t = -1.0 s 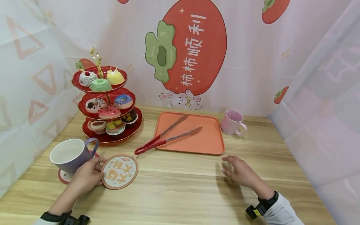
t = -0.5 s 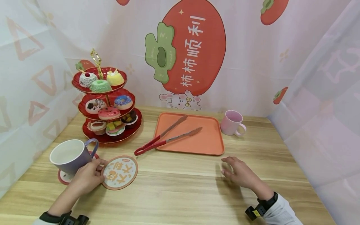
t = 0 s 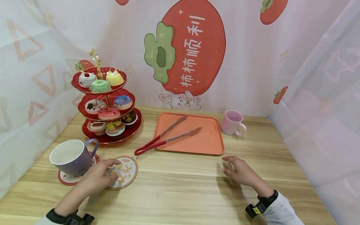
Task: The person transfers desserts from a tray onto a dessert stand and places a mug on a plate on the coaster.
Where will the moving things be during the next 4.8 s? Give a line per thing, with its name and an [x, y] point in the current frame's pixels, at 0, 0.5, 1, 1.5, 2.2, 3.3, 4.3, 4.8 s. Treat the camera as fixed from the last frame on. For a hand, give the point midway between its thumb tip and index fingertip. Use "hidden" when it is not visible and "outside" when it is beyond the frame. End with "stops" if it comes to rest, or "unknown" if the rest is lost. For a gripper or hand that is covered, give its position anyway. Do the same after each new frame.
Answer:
pink mug: [232, 123] [232, 123] [232, 123] [232, 123] [232, 123] [231, 124] [233, 125] [229, 130]
left hand: [117, 171] [134, 174] [146, 177] [153, 177] [169, 182] [170, 185] [168, 183] [167, 181]
right hand: [221, 164] [224, 160] [228, 152] [234, 143] [239, 129] [239, 130] [242, 132] [239, 139]

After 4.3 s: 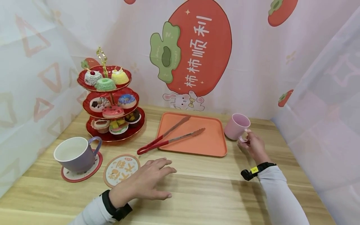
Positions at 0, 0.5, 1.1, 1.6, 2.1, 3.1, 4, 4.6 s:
pink mug: [237, 127] [233, 132] [219, 140] [204, 151] [196, 159] [182, 165] [179, 164] [167, 162]
left hand: [171, 184] [170, 182] [171, 177] [173, 170] [176, 164] [180, 165] [176, 163] [163, 159]
right hand: [245, 134] [243, 141] [230, 151] [218, 158] [212, 165] [198, 171] [194, 168] [199, 173]

